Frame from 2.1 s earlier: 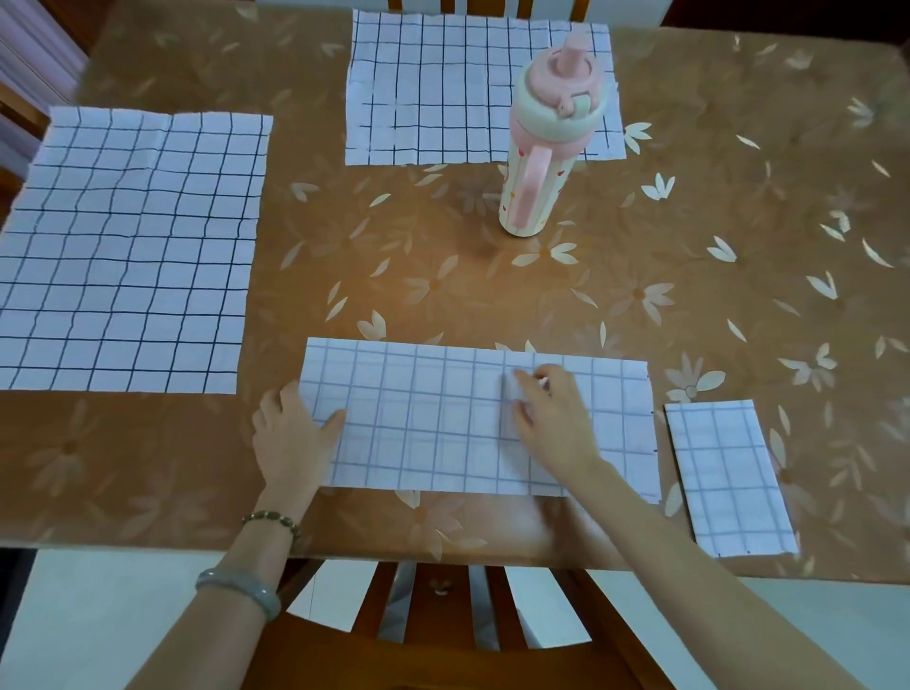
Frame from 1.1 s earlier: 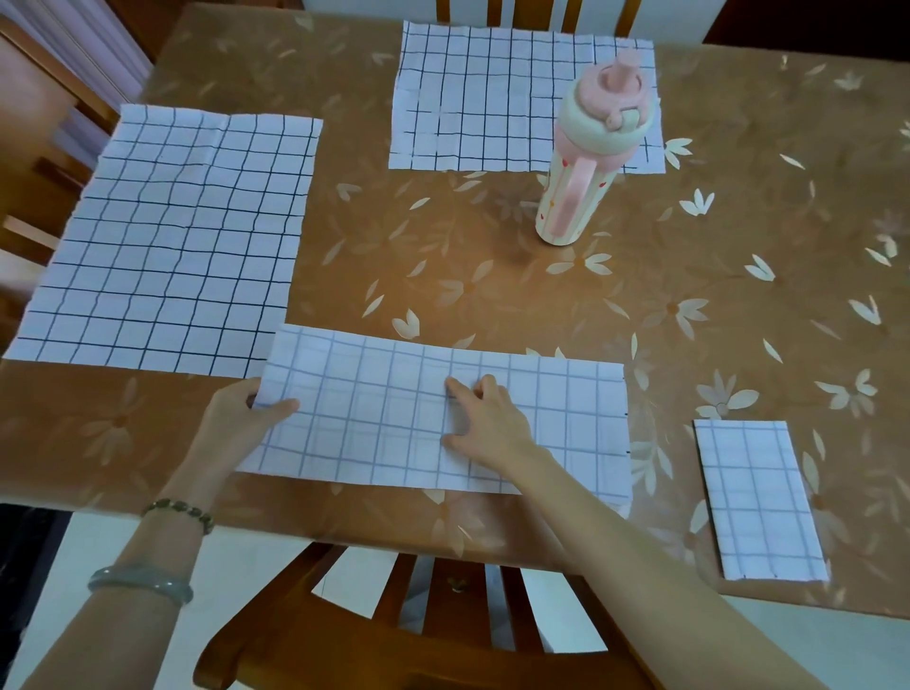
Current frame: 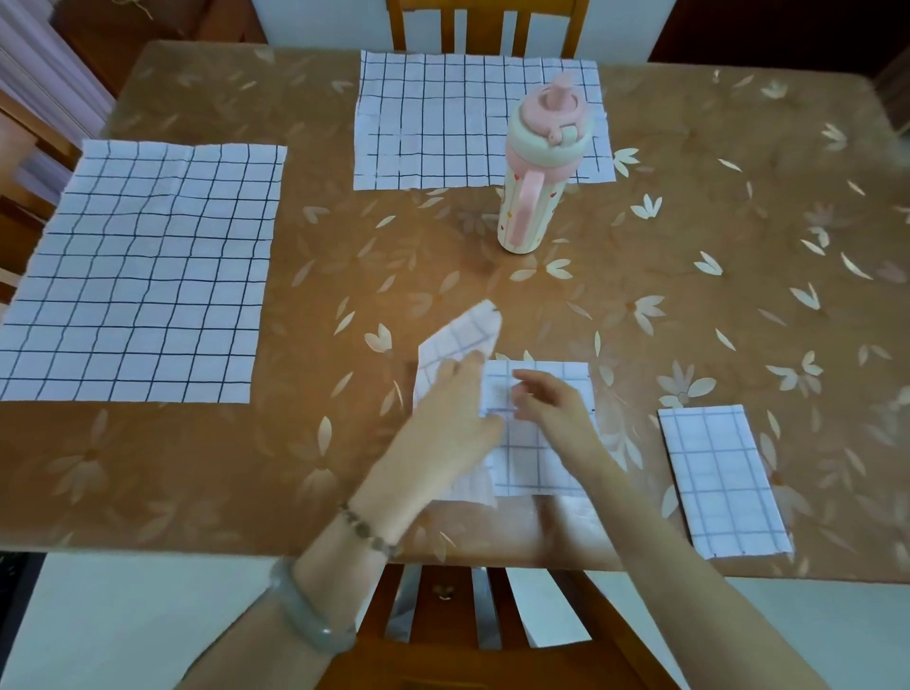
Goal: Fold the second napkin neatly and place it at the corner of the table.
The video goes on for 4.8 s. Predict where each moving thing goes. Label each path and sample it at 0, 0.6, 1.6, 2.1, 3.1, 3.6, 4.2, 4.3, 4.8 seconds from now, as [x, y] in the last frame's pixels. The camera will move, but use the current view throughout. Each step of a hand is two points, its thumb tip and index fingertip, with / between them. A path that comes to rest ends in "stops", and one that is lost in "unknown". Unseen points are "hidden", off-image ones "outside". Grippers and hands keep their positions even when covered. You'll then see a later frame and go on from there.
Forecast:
white grid-patterned napkin: [491, 420] [510, 425] [507, 428] [508, 429] [509, 428] [511, 427] [511, 428] [502, 430] [452, 434]
left hand: [493, 404]/[485, 346] [512, 405]/[490, 365] [483, 416]/[454, 372] [482, 419]/[457, 367] [447, 438]/[427, 373] [464, 478]/[426, 398] [448, 423]/[445, 424] [436, 422]/[431, 422] [384, 431]/[377, 430]
right hand: [514, 394]/[512, 377] [577, 410]/[585, 420] [556, 397]/[561, 366] [544, 389]/[557, 354] [545, 407]/[553, 377] [545, 406]/[553, 377] [546, 409]/[553, 382] [536, 411]/[544, 384] [476, 433]/[471, 400]

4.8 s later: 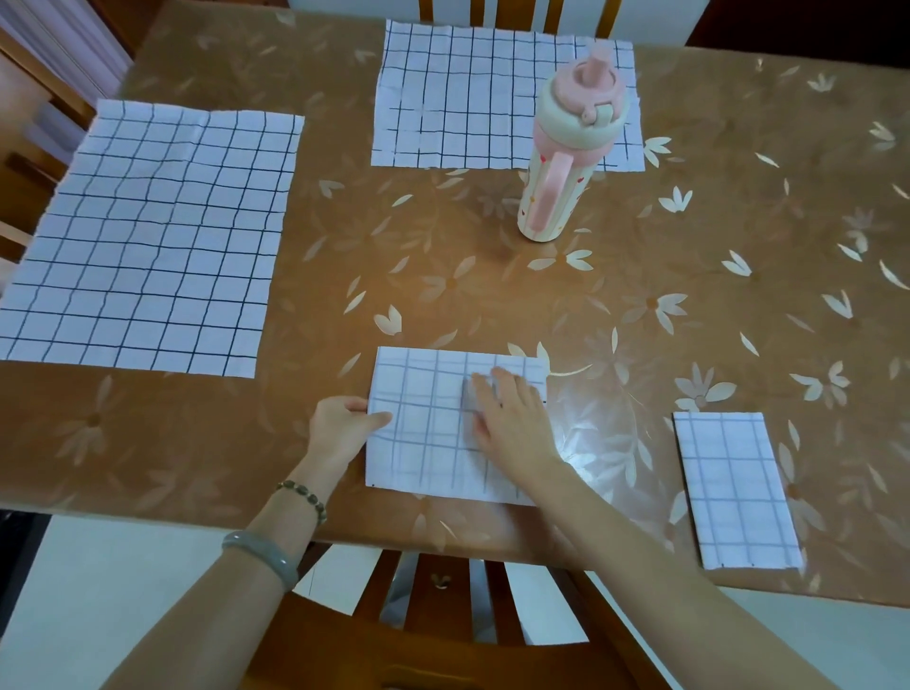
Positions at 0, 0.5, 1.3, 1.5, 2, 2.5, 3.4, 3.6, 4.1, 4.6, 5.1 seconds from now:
white grid-patterned napkin: [458, 423] [457, 422] [482, 422] [495, 424] [505, 426] stops
left hand: [389, 415]/[382, 414] [400, 456]/[383, 404] [461, 474]/[458, 378] [479, 478]/[476, 382] [492, 481]/[480, 384] [562, 476]/[522, 408] [501, 429]/[481, 376] [488, 433]/[471, 363] [478, 481]/[478, 397] [490, 460]/[486, 393] [491, 371]/[488, 357]
right hand: [483, 423]/[480, 389] [456, 464]/[460, 385] [456, 467]/[462, 372] [465, 442]/[467, 403] [484, 429]/[498, 369] [538, 414]/[538, 418] [501, 394]/[513, 367] [522, 400]/[544, 368] [489, 421]/[499, 380] [535, 468]/[543, 426] [533, 475]/[527, 438]

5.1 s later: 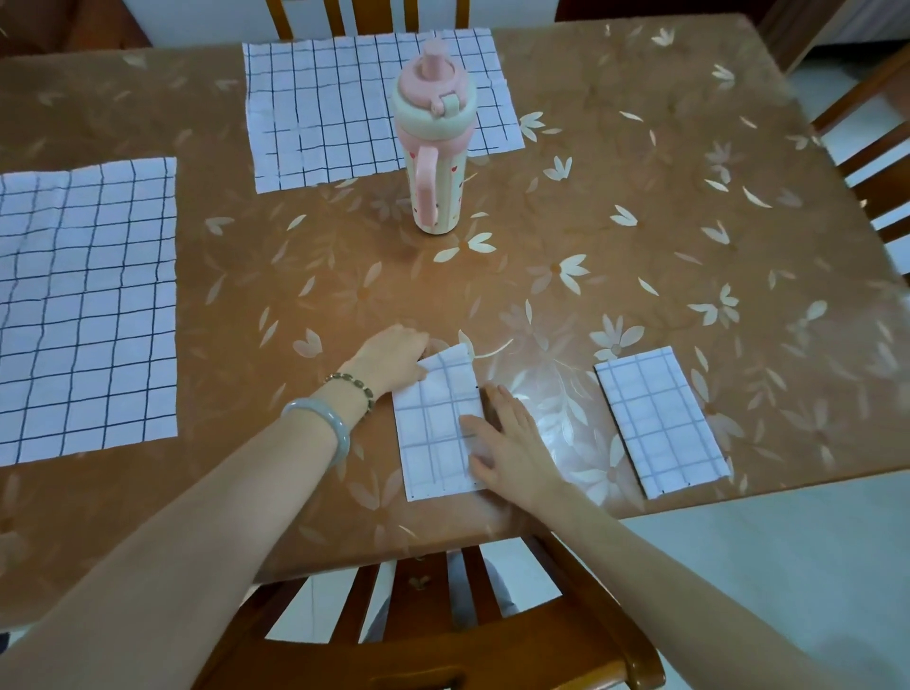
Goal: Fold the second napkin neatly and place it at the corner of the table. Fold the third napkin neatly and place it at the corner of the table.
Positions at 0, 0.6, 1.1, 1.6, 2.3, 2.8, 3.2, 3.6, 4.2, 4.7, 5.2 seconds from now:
white grid-patterned napkin: [439, 423] [437, 412] [454, 376] [715, 476] outside outside [802, 405] [774, 408] [802, 414] stops
left hand: [420, 369]/[414, 356] [399, 364]/[390, 359] [365, 335]/[371, 336] [618, 378]/[615, 380] outside [845, 355]/[856, 345] [752, 334]/[755, 331] [719, 346]/[719, 342] [835, 304]/[778, 243] outside unknown
right hand: [477, 457]/[466, 423] [449, 456]/[452, 429] [525, 419]/[526, 403] [774, 559]/[762, 535] outside outside [797, 466]/[804, 465] [785, 465]/[800, 473] outside outside outside

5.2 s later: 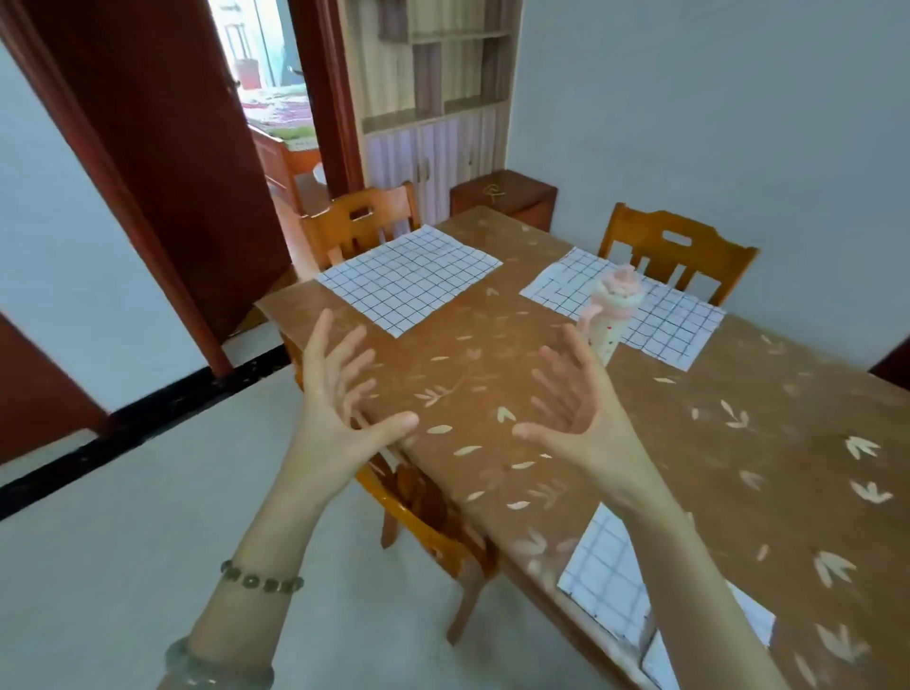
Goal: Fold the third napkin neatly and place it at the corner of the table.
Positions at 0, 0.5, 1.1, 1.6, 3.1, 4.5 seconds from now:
left hand: [428, 418]/[337, 304] outside [0, 314]/outside [69, 223]/[40, 196] [291, 127]/[305, 109] [398, 181]/[432, 170]
right hand: [507, 436]/[557, 322] [146, 430]/[194, 326] [109, 312]/[143, 245] [149, 231]/[174, 189] [313, 141]/[342, 125] [368, 180]/[377, 186]

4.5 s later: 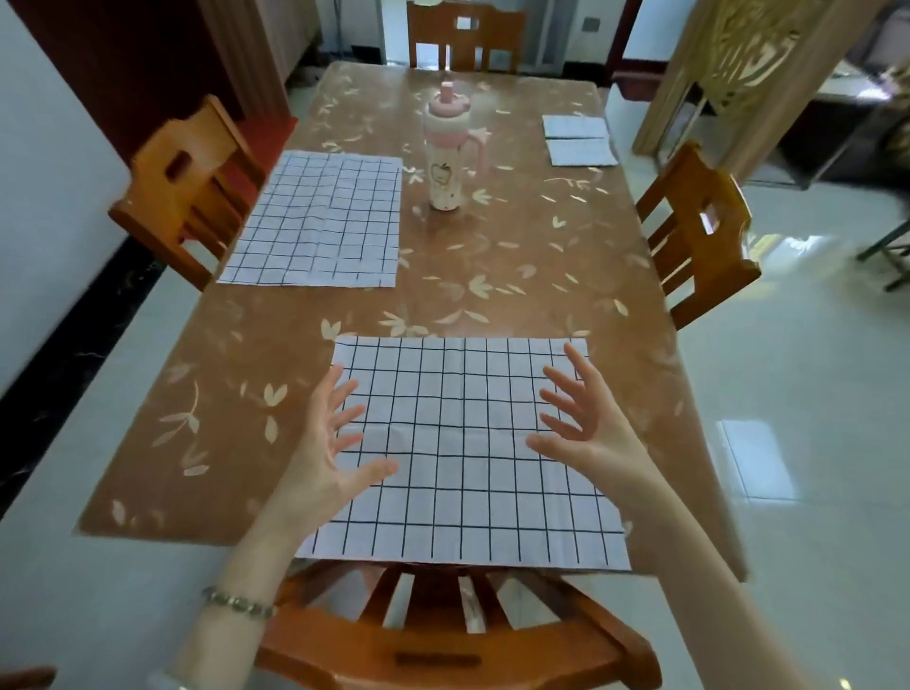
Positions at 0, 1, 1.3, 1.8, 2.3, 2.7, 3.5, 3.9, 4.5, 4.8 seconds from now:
white grid-patterned napkin: [464, 441] [455, 453] [454, 451] [452, 386] [452, 422] [454, 437] [455, 441] stops
left hand: [398, 462]/[346, 362] [359, 349]/[352, 328] [359, 348]/[352, 336] [334, 292]/[332, 291] [305, 405]/[307, 394] [312, 461]/[315, 455] [432, 407]/[423, 381] [397, 404]/[375, 373] [433, 416]/[416, 389] [382, 418]/[356, 387]
right hand: [526, 437]/[562, 343] [572, 356]/[571, 338] [570, 352]/[572, 353] [576, 297]/[576, 299] [615, 416]/[597, 408] [609, 468]/[595, 463] [442, 401]/[452, 385] [525, 408]/[538, 390] [452, 422]/[461, 401] [524, 416]/[535, 404]

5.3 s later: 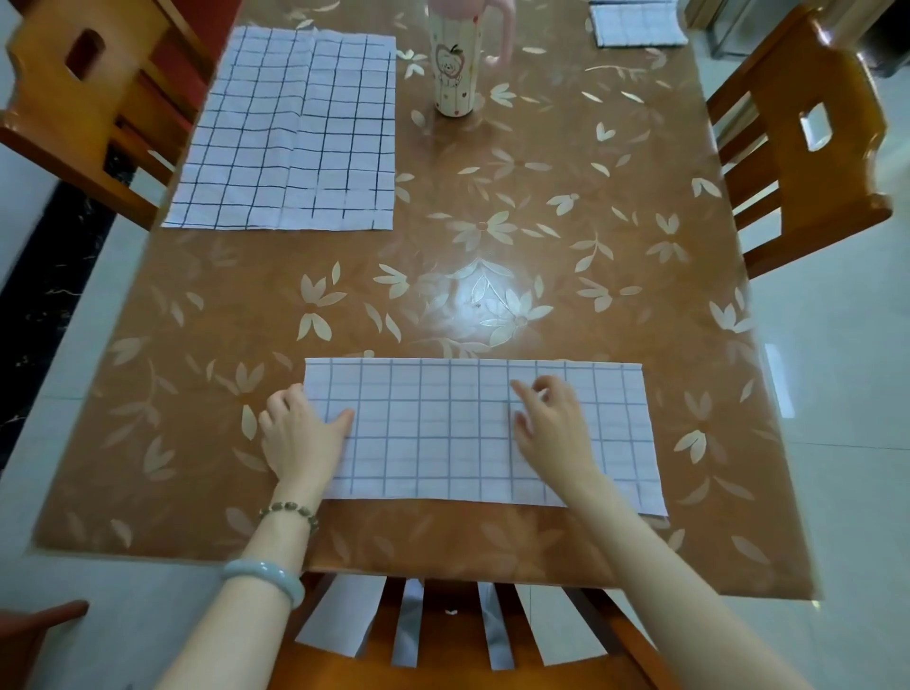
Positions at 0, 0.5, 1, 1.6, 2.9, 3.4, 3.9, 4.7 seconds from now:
white grid-patterned napkin: [478, 431] [476, 430] [480, 428] [446, 425] [524, 435] stops
left hand: [349, 409]/[299, 390] [333, 423]/[321, 417] [352, 405]/[357, 372] [328, 384]/[342, 350] [595, 430]/[561, 383] [510, 398]/[476, 345] [505, 413]/[473, 360] [482, 407]/[459, 359]
right hand: [523, 419]/[519, 387] [483, 434]/[479, 388] [473, 470]/[475, 375] [430, 470]/[439, 370] [613, 411]/[596, 422] [609, 415]/[605, 434] [605, 422]/[609, 418] [582, 402]/[596, 369]

